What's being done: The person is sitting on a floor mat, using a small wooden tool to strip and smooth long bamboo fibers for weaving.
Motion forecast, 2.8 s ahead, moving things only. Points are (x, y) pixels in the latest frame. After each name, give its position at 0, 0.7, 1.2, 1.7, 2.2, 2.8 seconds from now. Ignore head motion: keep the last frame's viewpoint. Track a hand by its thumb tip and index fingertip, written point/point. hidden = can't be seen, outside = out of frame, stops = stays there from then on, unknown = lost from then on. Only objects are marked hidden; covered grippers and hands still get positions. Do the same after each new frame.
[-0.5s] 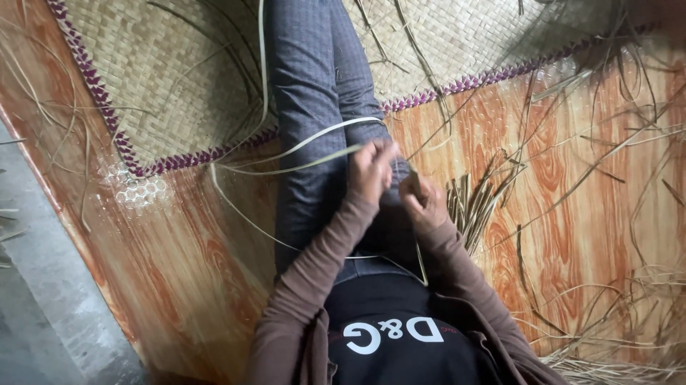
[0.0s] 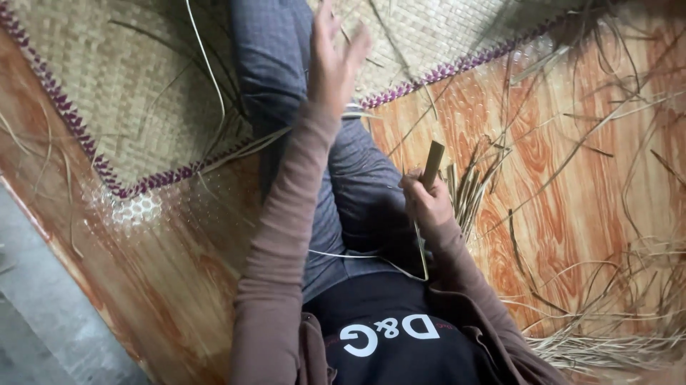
small flat wooden tool: (432, 167) (416, 174) (404, 182) (455, 156) (462, 155) (440, 164)
thin bent bamboo strip: (422, 255) (419, 256) (413, 259) (379, 238) (369, 241) (372, 245)
left hand: (365, 39)/(347, 16) (398, 171)/(399, 174) (390, 153)/(392, 156) (412, 180)/(410, 178) (403, 185)/(403, 185) (402, 185)/(400, 187)
right hand: (410, 185)/(404, 186) (399, 184)/(396, 187) (391, 193)/(392, 193) (426, 165)/(422, 166) (432, 161)/(429, 164) (412, 171)/(410, 177)

